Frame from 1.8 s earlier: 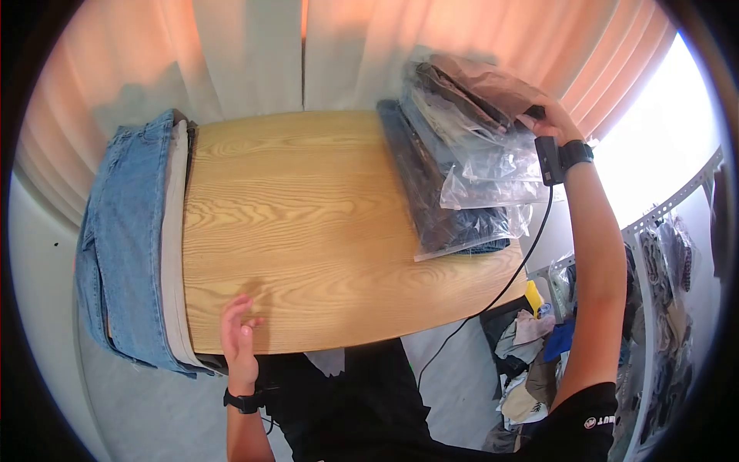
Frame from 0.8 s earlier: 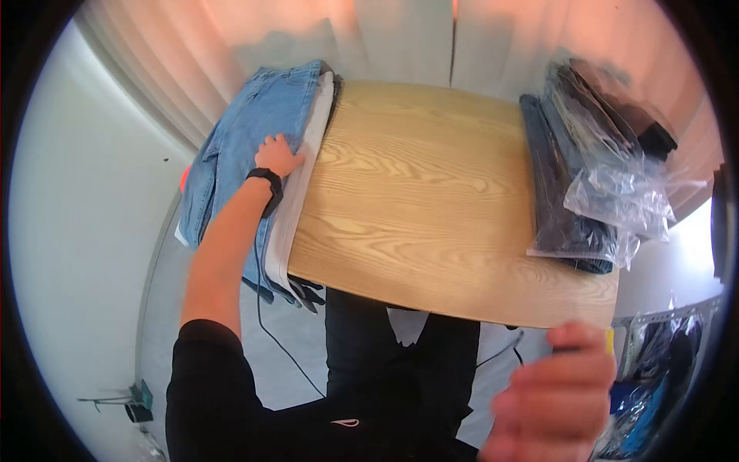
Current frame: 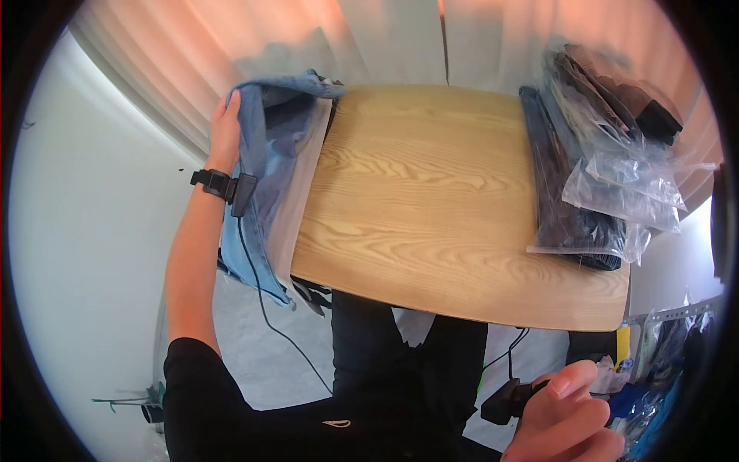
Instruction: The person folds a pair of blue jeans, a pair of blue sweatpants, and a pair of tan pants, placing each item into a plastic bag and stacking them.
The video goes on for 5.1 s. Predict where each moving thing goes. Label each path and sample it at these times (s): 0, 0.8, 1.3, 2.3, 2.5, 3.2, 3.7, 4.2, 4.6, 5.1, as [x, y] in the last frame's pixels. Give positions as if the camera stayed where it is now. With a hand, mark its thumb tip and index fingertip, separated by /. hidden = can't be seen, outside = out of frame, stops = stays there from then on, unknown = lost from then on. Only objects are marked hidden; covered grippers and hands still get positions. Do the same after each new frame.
blue jeans: [252, 162] [339, 233] [321, 257] [317, 261] [317, 261] [307, 265] [316, 273] [331, 262] [297, 231] [351, 243]
left hand: [237, 93]/[250, 90] [381, 329]/[377, 315] [286, 339]/[286, 328] [190, 251]/[198, 247] [200, 250]/[209, 246] [210, 256]/[221, 254] [226, 265]/[239, 263] [200, 278]/[204, 273] [198, 179]/[196, 178] [220, 186]/[226, 189]

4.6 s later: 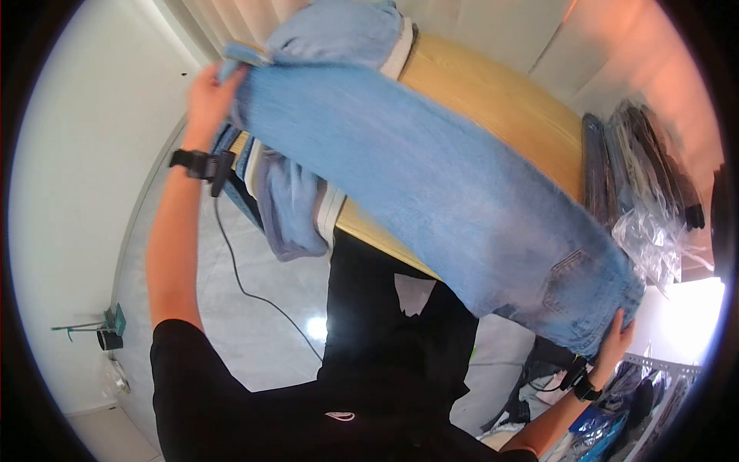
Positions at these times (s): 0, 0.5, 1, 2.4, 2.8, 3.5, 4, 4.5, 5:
blue jeans: [439, 196] [459, 219] [477, 215] [456, 226] [461, 227] [510, 270] [521, 276] stops
left hand: [241, 73]/[234, 72] [263, 90]/[265, 96] [301, 85]/[283, 82] [262, 99]/[264, 104] [258, 104]/[252, 88] [485, 298]/[490, 270] [485, 261]/[491, 234] [499, 272]/[507, 233] [506, 252]/[512, 216]
right hand: [621, 310]/[626, 306] [609, 310]/[614, 305] [605, 324]/[613, 321] [600, 317]/[601, 314] [591, 326]/[597, 312] stops

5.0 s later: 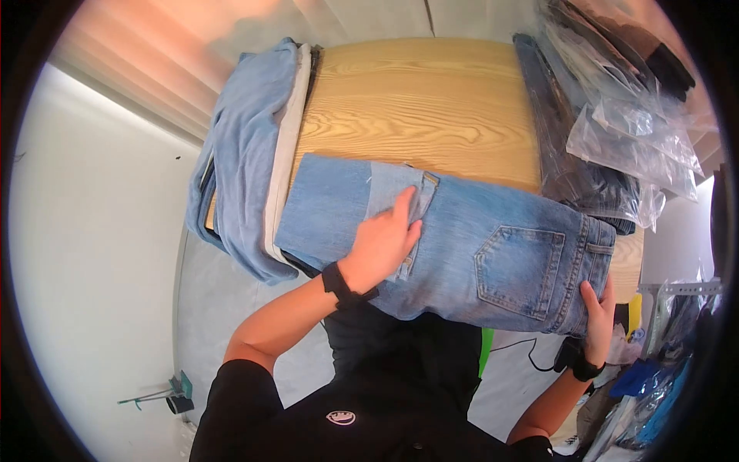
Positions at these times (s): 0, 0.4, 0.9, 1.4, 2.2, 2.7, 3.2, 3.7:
blue jeans: [448, 245] [428, 244] [413, 238] [425, 253] [299, 243] [309, 236] [333, 207] [349, 202]
left hand: [414, 227]/[404, 188] [403, 279]/[407, 245] [375, 287]/[387, 270] [351, 273]/[355, 257] [235, 231]/[274, 219] [281, 222]/[291, 204] [318, 284]/[329, 284] [321, 224]/[318, 199]
right hand: [587, 284]/[595, 261] [588, 284]/[595, 264] [592, 284]/[595, 267] [647, 303]/[650, 285] [317, 192]/[346, 165] [420, 285]/[459, 241] [446, 174]/[460, 149] [480, 189]/[471, 172]

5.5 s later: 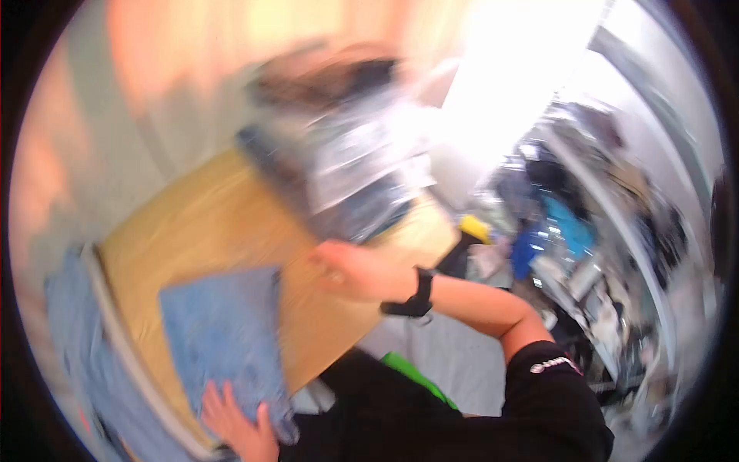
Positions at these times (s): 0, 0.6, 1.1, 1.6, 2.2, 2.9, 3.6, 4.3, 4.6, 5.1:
blue jeans: [229, 341] [229, 341] [229, 341] [229, 341] [229, 341] [227, 417] [246, 424] [249, 431] [252, 430] [266, 450]
clear plastic bag with printed logo: hidden hidden [656, 85] [691, 96] [547, 306] [247, 327] [157, 263] [140, 279] [177, 289] [202, 326]
left hand: [262, 404]/[223, 383] [253, 377]/[216, 360] [234, 361]/[201, 347] [228, 367]/[197, 355] [266, 421]/[235, 410] [269, 456]/[242, 438] [274, 456]/[258, 435] outside/[260, 444] outside/[263, 445] outside/[268, 461]
right hand: [329, 273]/[323, 261] [670, 99]/[670, 72] [662, 94]/[660, 84] unknown

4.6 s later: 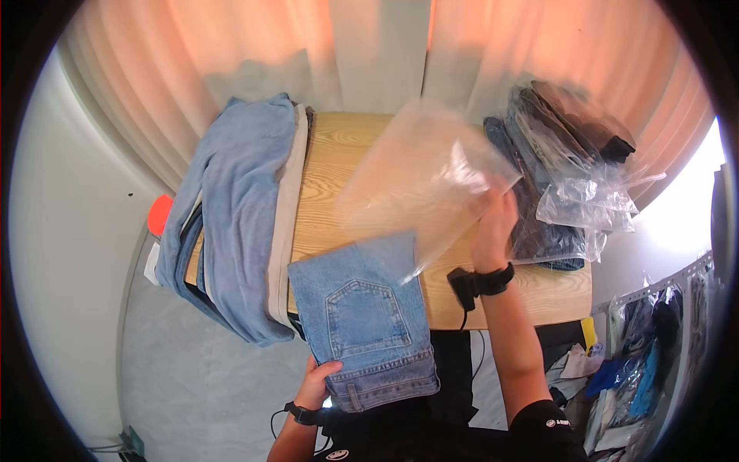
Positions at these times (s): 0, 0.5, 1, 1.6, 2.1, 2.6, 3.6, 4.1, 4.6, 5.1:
blue jeans: [365, 319] [356, 336] [347, 359] [367, 372] [369, 374] [410, 369] [459, 363] [469, 361] [457, 357] [453, 359]
clear plastic bag with printed logo: [421, 185] [404, 224] [443, 235] [324, 238] [389, 234] [405, 260] [405, 260] [401, 236] [410, 283] [408, 282]
left hand: [338, 365]/[337, 340] [330, 380]/[324, 353] [325, 409]/[315, 375] [342, 421]/[331, 383] [345, 422]/[332, 382] [376, 420]/[374, 383] [434, 449]/[469, 402] [415, 279]/[409, 273] [422, 310]/[411, 301] [406, 317]/[394, 317]
right hand: [494, 185]/[490, 176] [474, 242]/[467, 241] [504, 198]/[501, 191] [390, 269]/[382, 262] [401, 276]/[399, 252] [466, 383]/[449, 363] [447, 405]/[453, 371] [459, 402]/[469, 373] [455, 405]/[463, 374] [459, 409]/[463, 378]

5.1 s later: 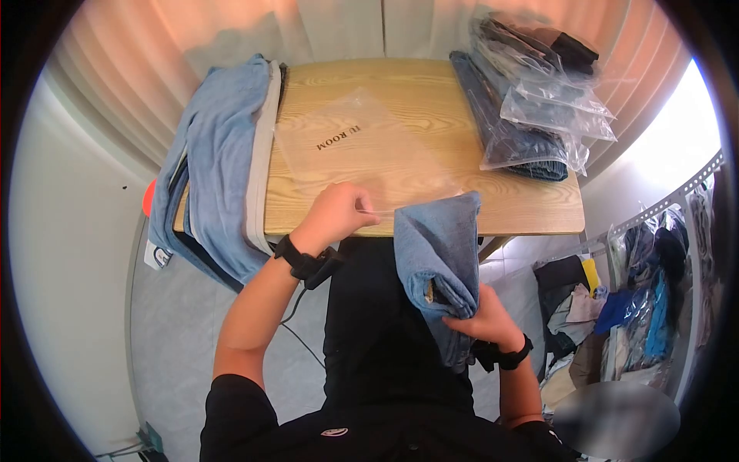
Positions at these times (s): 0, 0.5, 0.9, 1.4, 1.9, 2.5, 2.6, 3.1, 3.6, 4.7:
blue jeans: [439, 275] [413, 284] [414, 286] [412, 291] [418, 283] [434, 278] [436, 278] [435, 268] [431, 271] [391, 209]
clear plastic bag with printed logo: [364, 159] [366, 172] [368, 179] [367, 177] [376, 167] [403, 185] [406, 186] [423, 189] [423, 174] [368, 177]
left hand: [375, 214]/[362, 216] [369, 234]/[371, 231] [373, 243]/[375, 240] [377, 247]/[396, 226] [365, 239]/[405, 211] [393, 281]/[433, 260] [403, 291]/[441, 271] [412, 283]/[425, 278] [389, 236]/[389, 216] [409, 258]/[431, 238]
right hand: [447, 320]/[446, 281] [439, 335]/[429, 295] [440, 342]/[428, 290] [440, 347]/[426, 297] [437, 334]/[427, 291] [436, 321]/[440, 274] [435, 317]/[443, 271] [429, 306]/[448, 254] [428, 283]/[461, 232] [399, 268]/[398, 217]

